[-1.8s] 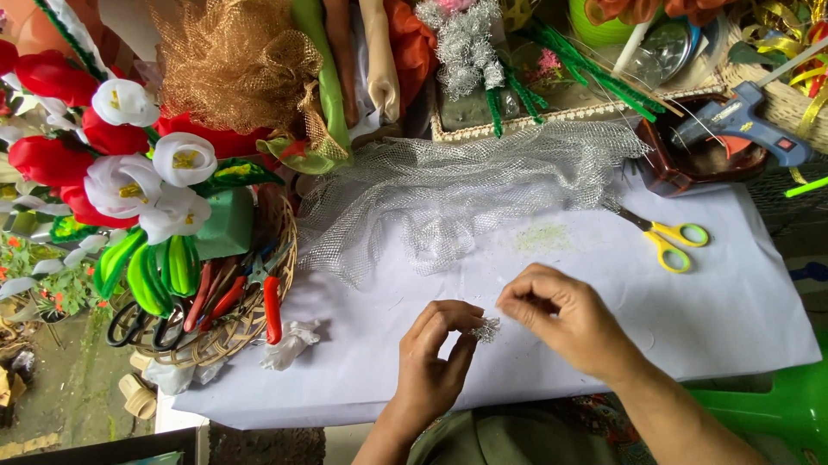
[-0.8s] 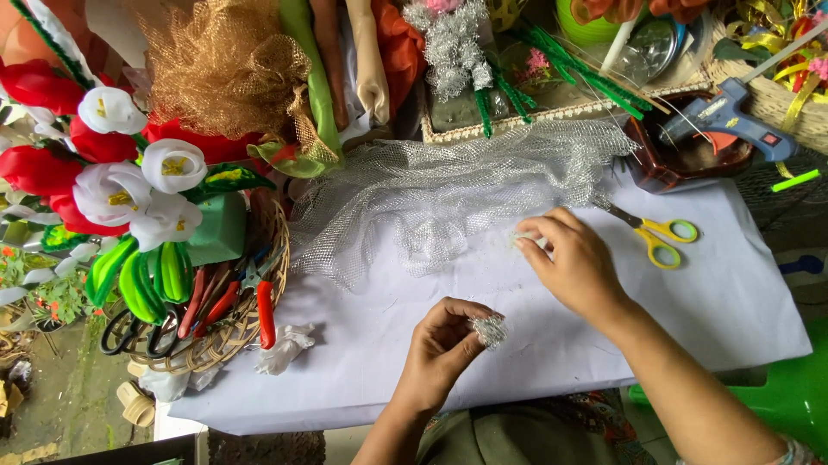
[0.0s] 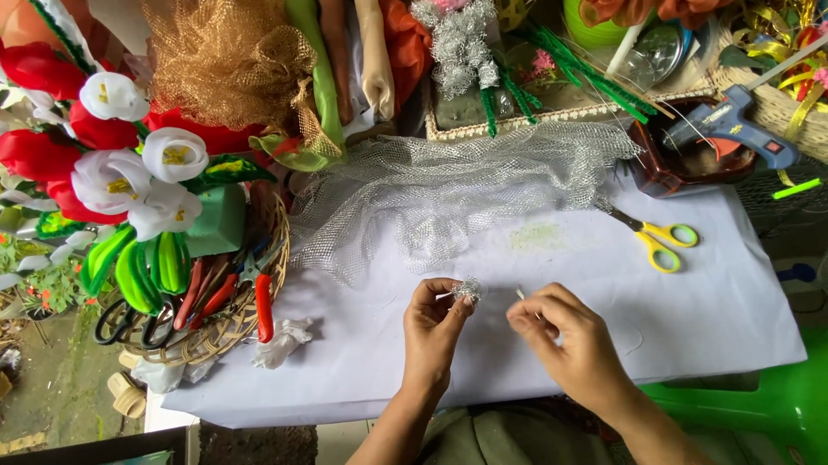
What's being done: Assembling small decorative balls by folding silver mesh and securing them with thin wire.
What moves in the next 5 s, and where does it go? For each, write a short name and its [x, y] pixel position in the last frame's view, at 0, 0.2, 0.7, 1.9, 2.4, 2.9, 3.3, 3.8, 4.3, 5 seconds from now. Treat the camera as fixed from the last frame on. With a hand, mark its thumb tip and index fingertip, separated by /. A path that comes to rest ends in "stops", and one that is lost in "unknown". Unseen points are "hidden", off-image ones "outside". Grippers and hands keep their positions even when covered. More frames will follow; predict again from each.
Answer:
small silver mesh ball: [468, 292] [479, 296] [491, 306] [483, 294] [492, 290] [489, 288] [508, 286] stops
yellow-handled scissors: [651, 235] [651, 235] [651, 235] [657, 233] [562, 332] [709, 308] [552, 378] [539, 357] [533, 350] [520, 330]
long silver mesh sheet: [459, 185] [459, 185] [459, 185] [459, 185] [465, 203] stops
sewing needle: [520, 294] [521, 301] [522, 313] [581, 288] stops
white thread: [627, 342] [590, 342] hidden [604, 334] stops
left hand: [469, 299]/[460, 291] [478, 299]/[468, 292] [478, 315]/[500, 313] [471, 296]/[479, 290] [470, 291]/[482, 292] [470, 293]/[483, 292] [486, 292]/[498, 288] [482, 291]/[495, 284] [482, 287]/[497, 283] [488, 297]/[496, 294]
right hand: [511, 326]/[510, 322] [482, 324]/[490, 324] [526, 313]/[523, 321] [668, 259]/[670, 228] [578, 350]/[558, 315] [711, 340]/[722, 306] [561, 397]/[537, 368] [550, 368]/[519, 356] [548, 347]/[507, 349] [516, 342]/[501, 329]

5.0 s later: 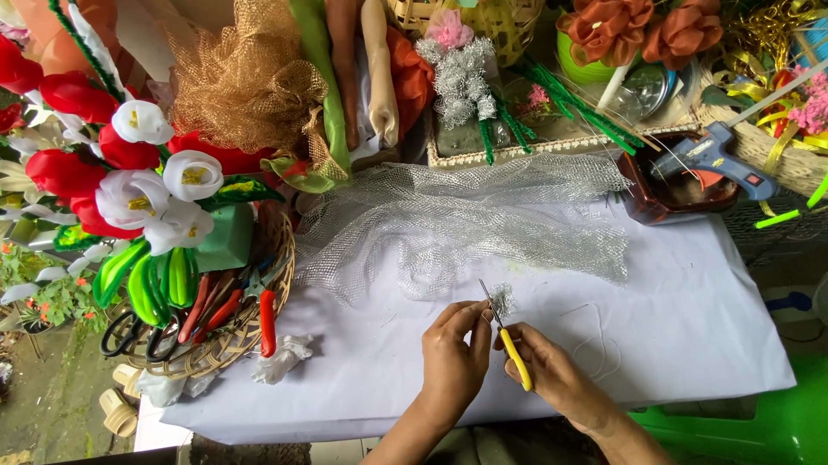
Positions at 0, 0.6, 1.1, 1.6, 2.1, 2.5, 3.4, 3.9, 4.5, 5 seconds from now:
small silver mesh ball: [502, 301] [523, 366] [520, 337] [516, 305] [511, 268] [496, 268] [470, 262] [469, 260] [483, 260] [487, 263]
yellow-handled scissors: [508, 341] [632, 312] [684, 279] [664, 289] stops
left hand: [483, 315]/[491, 312] [457, 353]/[472, 327] [531, 381]/[519, 356] [526, 321]/[519, 299] [513, 284]/[514, 252] [504, 284]/[506, 269] [473, 261]/[482, 252] [465, 252]/[477, 250] [471, 252]/[491, 250] [483, 270]/[488, 238]
right hand: [510, 359]/[496, 346] [627, 337]/[626, 295] [677, 308]/[701, 287] [640, 282]/[635, 271] [536, 273]/[534, 274] [537, 258]/[533, 257] [600, 219]/[596, 219] [678, 204]/[677, 200] [825, 183]/[803, 185] [650, 246]/[642, 232]

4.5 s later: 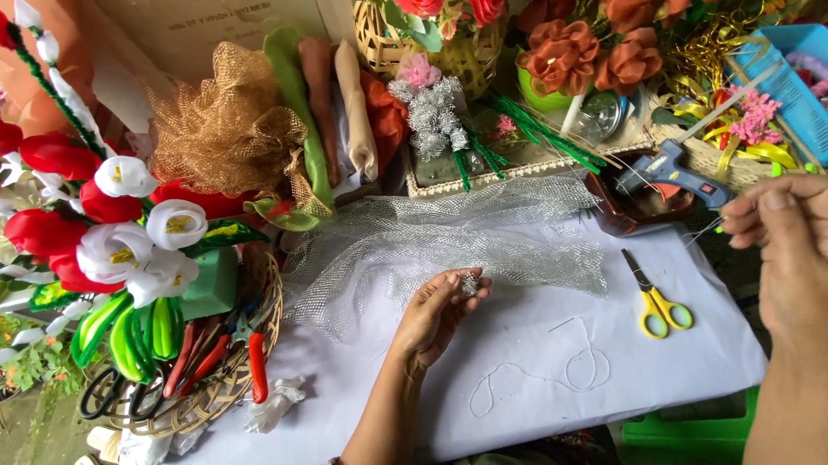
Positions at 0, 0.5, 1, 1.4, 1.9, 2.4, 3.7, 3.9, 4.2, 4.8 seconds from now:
small silver mesh ball: [470, 284] [474, 286] [481, 291] [485, 287] [476, 286] [474, 251] [463, 276] [460, 276] [468, 265] [441, 104]
left hand: [457, 277]/[476, 273] [470, 293]/[472, 261] [485, 302]/[479, 265] [480, 291]/[477, 290] [477, 288]/[471, 288] [448, 274]/[458, 262] [446, 274]/[448, 273] [454, 278]/[450, 276] [436, 270]/[438, 266] [443, 272]/[447, 268]
right hand: [764, 191]/[747, 193] [623, 257]/[614, 245] [495, 293]/[491, 284] [496, 290]/[493, 272] [488, 288]/[482, 280] [483, 252]/[480, 240] [473, 273]/[470, 264] [469, 278]/[462, 262] [480, 265]/[473, 249] [436, 106]/[438, 91]

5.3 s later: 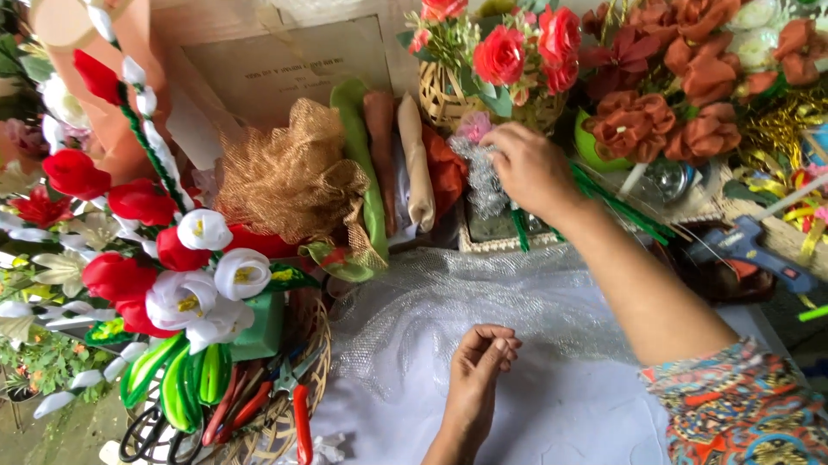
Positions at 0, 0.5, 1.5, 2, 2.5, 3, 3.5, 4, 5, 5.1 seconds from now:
sewing needle: hidden hidden [670, 408] hidden hidden hidden hidden hidden [543, 415] [552, 400]
white thread: outside outside [672, 423] [577, 420] [645, 388] [712, 356] [778, 324] [753, 375] stops
left hand: [505, 342]/[509, 337] [510, 348]/[515, 338] [685, 460]/[696, 441] [498, 448]/[506, 447] outside/[503, 461] [538, 463]/[541, 445] [508, 454]/[513, 435] outside/[509, 464] [537, 414]/[521, 390] [549, 404]/[532, 373]
right hand: [494, 157]/[482, 146] [659, 361]/[653, 353] [682, 388]/[674, 393] unknown

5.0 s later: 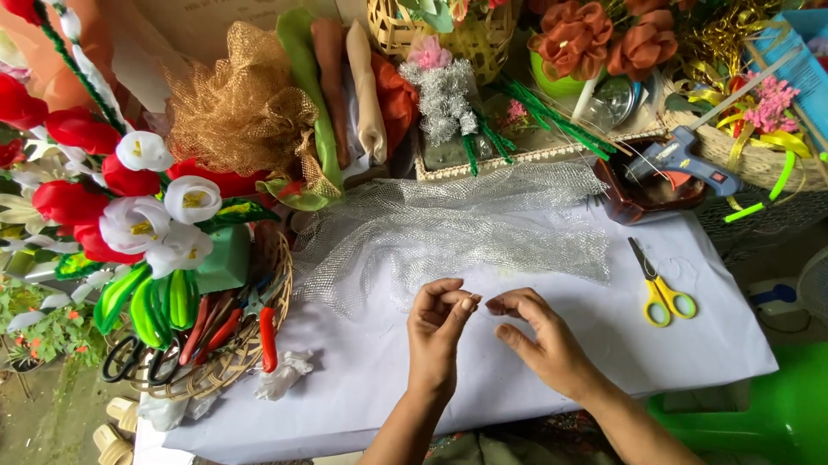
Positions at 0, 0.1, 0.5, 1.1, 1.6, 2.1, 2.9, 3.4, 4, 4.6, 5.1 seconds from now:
sewing needle: [476, 302] [483, 288] [489, 237] [488, 239] [496, 240] [493, 241] stops
left hand: [470, 301]/[459, 285] [480, 291]/[468, 269] [482, 238]/[470, 216] [488, 241]/[465, 203] [493, 249]/[475, 208] [492, 257]/[478, 212] [493, 258]/[481, 215] [494, 260]/[483, 216] [486, 245]/[488, 242] [485, 248]/[485, 249] [484, 251]/[487, 252]
right hand: [500, 326]/[491, 306] [493, 312]/[485, 300] [496, 270]/[499, 278] [497, 237]/[488, 237] [498, 245]/[493, 245] [497, 245]/[492, 244] [496, 248]/[491, 250] [498, 252]/[493, 253] [501, 243]/[499, 244] [498, 246]/[496, 249] [497, 247]/[492, 250]

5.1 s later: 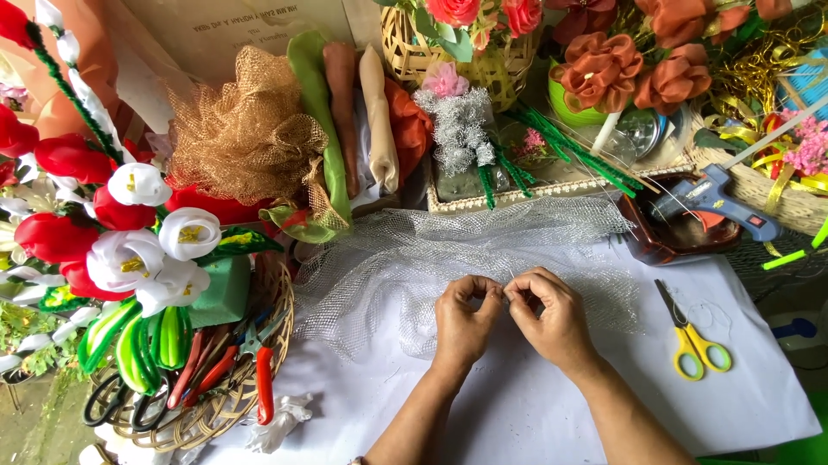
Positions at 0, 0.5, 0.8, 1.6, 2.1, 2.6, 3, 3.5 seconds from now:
sewing needle: [507, 288] [516, 283] [510, 283] [513, 284] [524, 270] [553, 262] [504, 275] [479, 273]
left hand: [499, 294]/[503, 295] [501, 289]/[504, 294] [499, 286]/[504, 291] [504, 291]/[504, 296] [497, 289]/[501, 291] [486, 280]/[487, 280] [498, 285]/[498, 285] [483, 275]/[490, 270]
right hand: [515, 292]/[510, 296] [523, 287]/[518, 290] [518, 287]/[513, 289] [521, 292]/[517, 297] [528, 288]/[522, 292] [541, 275]/[535, 265] [502, 298]/[505, 295] [525, 278]/[521, 283]

